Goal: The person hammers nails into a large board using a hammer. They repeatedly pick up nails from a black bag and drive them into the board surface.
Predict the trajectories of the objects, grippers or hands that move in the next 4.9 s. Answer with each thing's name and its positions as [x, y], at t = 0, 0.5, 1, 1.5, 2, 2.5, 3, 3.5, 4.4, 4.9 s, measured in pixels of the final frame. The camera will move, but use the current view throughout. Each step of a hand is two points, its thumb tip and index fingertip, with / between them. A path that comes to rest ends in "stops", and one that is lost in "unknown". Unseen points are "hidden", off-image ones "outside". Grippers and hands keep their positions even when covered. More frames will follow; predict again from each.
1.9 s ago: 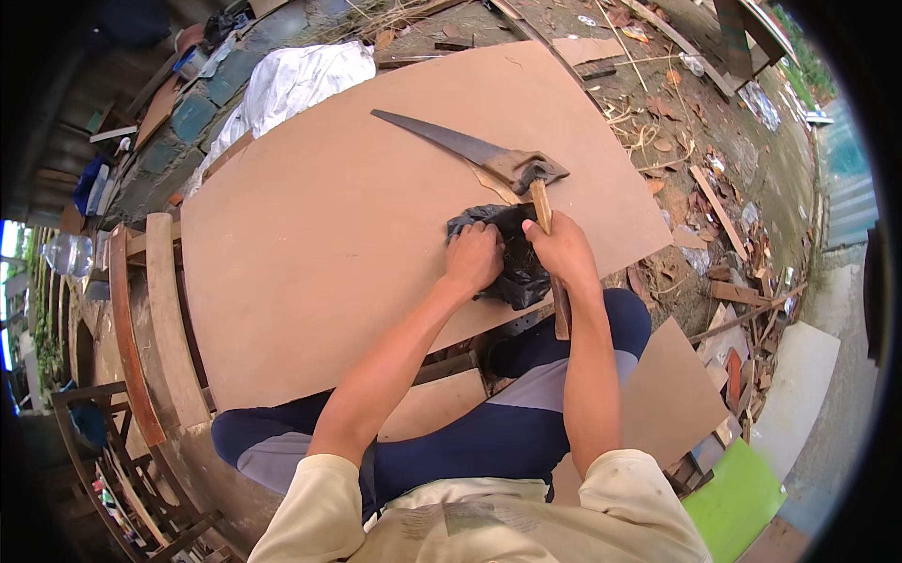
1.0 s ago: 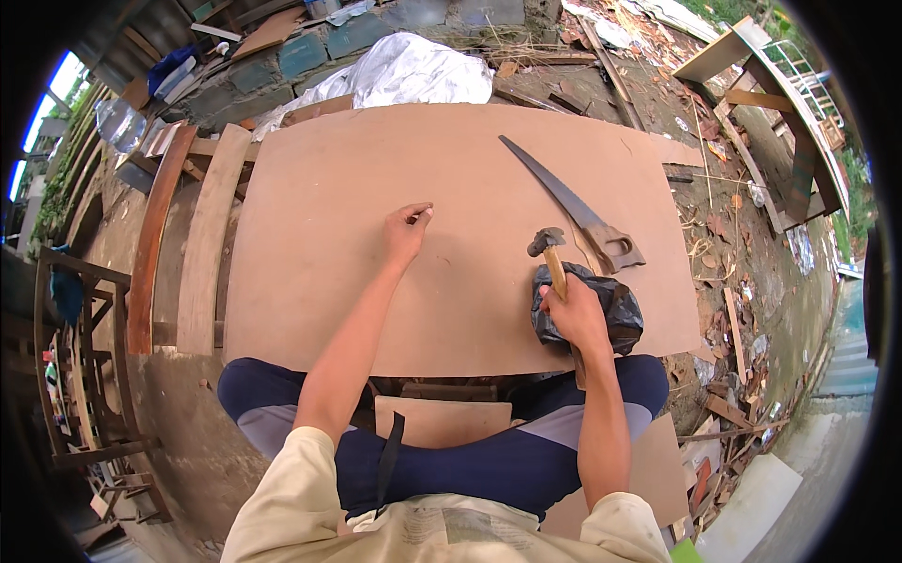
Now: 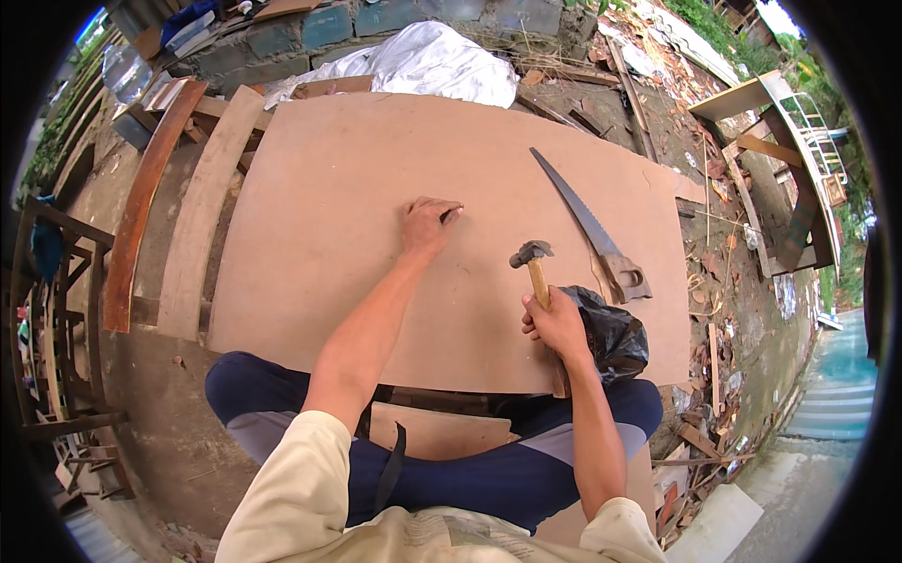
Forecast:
claw hammer with wooden handle: [545, 303] [494, 239] [498, 228] [498, 233] [502, 243] [503, 238] [496, 205] [501, 206] [496, 254] [490, 236]
left hand: [459, 213]/[458, 209] [462, 215]/[461, 211] [460, 217]/[458, 213] [458, 217]/[459, 213] [459, 217]/[462, 214] [432, 249]/[426, 220] [427, 249]/[421, 220] [423, 249]/[417, 220] [439, 249]/[434, 220] [428, 249]/[422, 220]
right hand: [526, 296]/[530, 306] [477, 224]/[493, 234] [478, 216]/[492, 226] [476, 220]/[492, 228] [485, 225]/[499, 225] [492, 228]/[504, 216] [483, 197]/[496, 192] [486, 197]/[499, 197] [493, 229]/[503, 236] [477, 221]/[492, 232]

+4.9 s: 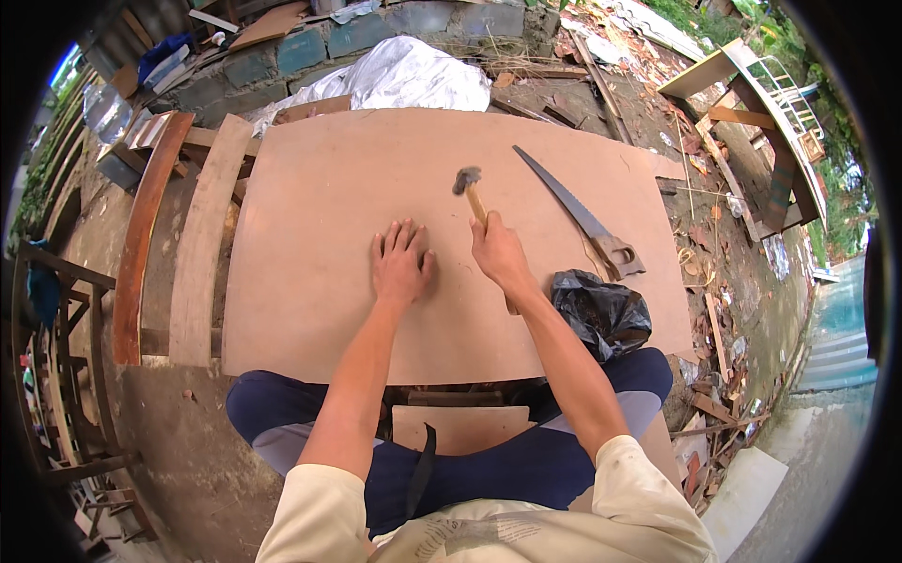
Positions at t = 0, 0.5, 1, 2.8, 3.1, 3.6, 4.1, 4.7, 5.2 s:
claw hammer with wooden handle: [486, 232] [494, 227] [488, 227] [499, 255] [557, 268] [574, 278] [603, 290] [610, 279] [616, 280]
left hand: [429, 253]/[419, 226] [431, 253]/[422, 227] [426, 254]/[418, 228] [464, 274]/[443, 227] [462, 261]/[440, 210] [467, 264]/[444, 226] [575, 317]/[577, 308] [577, 307]/[578, 300] [576, 294]/[573, 290]
right hand: [473, 219]/[488, 229] [476, 229]/[489, 236] [472, 230]/[486, 236] [487, 248]/[499, 252] [544, 250]/[550, 263] [560, 256]/[564, 278] [592, 289]/[595, 299] [608, 288]/[603, 286] [607, 282]/[609, 286]

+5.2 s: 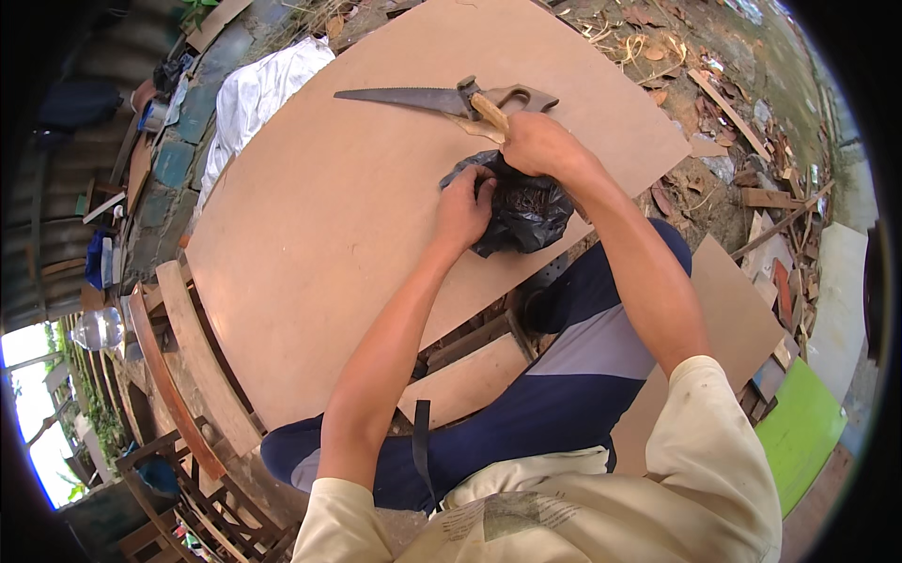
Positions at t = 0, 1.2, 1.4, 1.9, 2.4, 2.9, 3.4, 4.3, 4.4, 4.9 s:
claw hammer with wooden handle: [519, 137] [514, 149] [516, 151] [498, 148] [462, 169] [460, 169] [365, 166] [330, 167] [329, 170] [321, 163]
black plastic bag of nails: [516, 203] [512, 203] [514, 201] [498, 210] [493, 195] stops
small metal nail: hidden hidden hidden [451, 176] [293, 202] [281, 187] [280, 190] [282, 192] [280, 192] [270, 194]
left hand: [489, 182]/[487, 178] [501, 192]/[496, 196] [502, 190]/[501, 193] [473, 175]/[470, 170] [320, 189]/[320, 189] [308, 180]/[308, 178] [313, 180]/[314, 176] [315, 180]/[316, 175] [315, 179]/[315, 174] [322, 211]/[308, 199]
right hand: [508, 148]/[518, 149] [506, 163]/[516, 152] [507, 163]/[517, 152] [481, 163]/[493, 159] [446, 184]/[457, 178] [445, 187]/[455, 179] [344, 174]/[358, 163] [313, 175]/[322, 160] [312, 175]/[322, 161] [302, 166]/[310, 148]

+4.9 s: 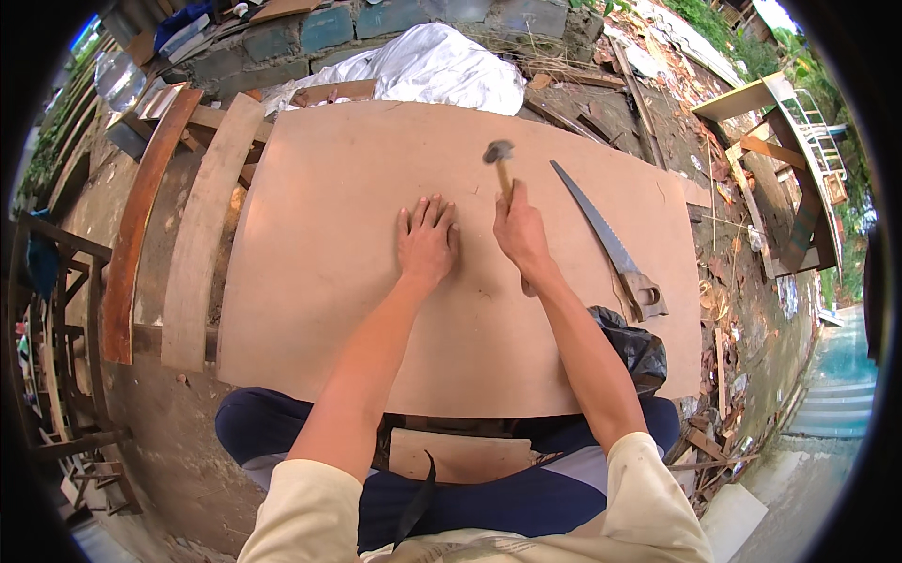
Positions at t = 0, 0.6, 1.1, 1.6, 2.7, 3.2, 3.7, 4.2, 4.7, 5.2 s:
claw hammer with wooden handle: [512, 205] [501, 200] [504, 209] [509, 202] [501, 213] [493, 211] [510, 226] [628, 316] [540, 258] [499, 226]
left hand: [450, 227]/[446, 205] [443, 227]/[439, 203] [453, 227]/[450, 204] [444, 227]/[441, 205] [441, 226]/[438, 205] [438, 225]/[436, 204] [446, 228]/[439, 203] [478, 233]/[458, 191] [460, 273]/[436, 226] [476, 278]/[448, 230]
right hand: [498, 192]/[511, 184] [489, 192]/[501, 189] [495, 205]/[506, 205] [493, 188]/[505, 201] [488, 201]/[500, 207] [485, 202]/[497, 210] [500, 215]/[512, 225] [623, 300]/[620, 320] [534, 255]/[544, 244] [487, 205]/[497, 194]

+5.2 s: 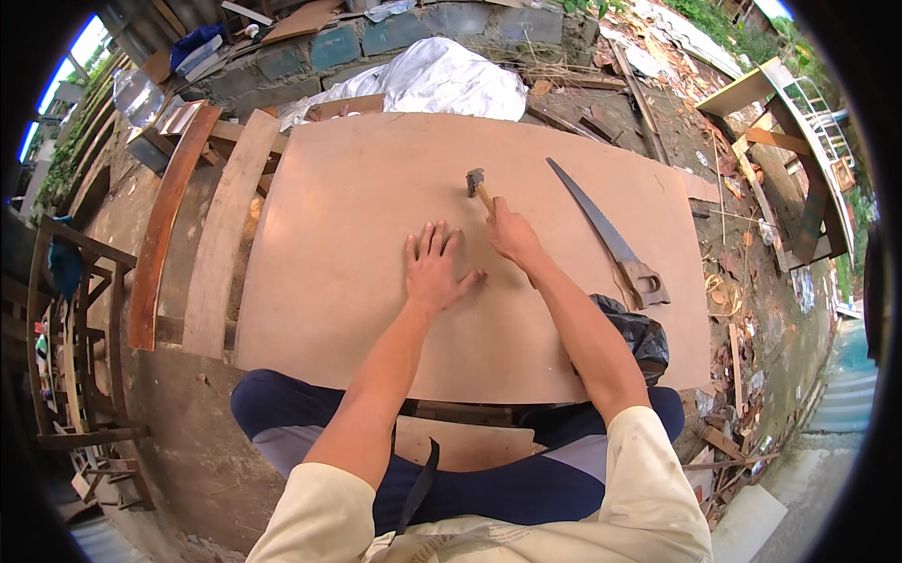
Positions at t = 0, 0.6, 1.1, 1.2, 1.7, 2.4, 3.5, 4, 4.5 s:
claw hammer with wooden handle: [500, 222] [549, 241] [640, 331] [630, 340] [629, 324] [632, 315] [589, 300] [588, 307] [587, 320]
black plastic bag of nails: [627, 341] [627, 341] [615, 346] [611, 346] [609, 346] [601, 341] [607, 353] stops
left hand: [479, 272]/[452, 228] [476, 271]/[455, 229] [578, 318]/[577, 310] [586, 330]/[584, 324] [584, 324]/[582, 321] [594, 320]/[592, 313] [492, 209]/[463, 179] [497, 203]/[464, 172] [500, 200]/[466, 167]
right hand: [488, 203]/[497, 193] [539, 230]/[550, 228] [628, 320]/[627, 327] [619, 332]/[617, 336] [626, 317]/[626, 318] [621, 310]/[624, 313] [572, 300]/[580, 297] [570, 309]/[578, 307] [567, 322]/[574, 322]

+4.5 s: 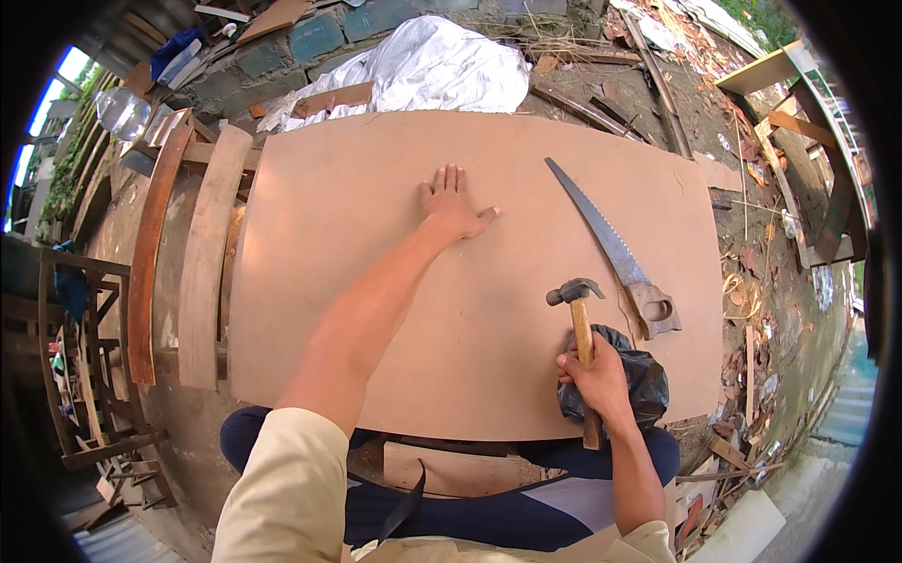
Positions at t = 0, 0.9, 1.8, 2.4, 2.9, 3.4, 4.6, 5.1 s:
claw hammer with wooden handle: [585, 352] [567, 292] [476, 145] [495, 152] [492, 163] [487, 154] [490, 179] [489, 179]
left hand: [495, 205]/[456, 166] [479, 193]/[454, 161] [450, 168]/[454, 164] [456, 164]/[457, 160] [444, 162]/[452, 154] [457, 169]/[466, 162] stops
right hand: [562, 355]/[571, 353] [544, 290]/[552, 283] [464, 147]/[475, 140] [472, 152]/[483, 147] [480, 166]/[489, 158] [473, 153]/[481, 149] [471, 178]/[487, 183] [472, 171]/[490, 179]

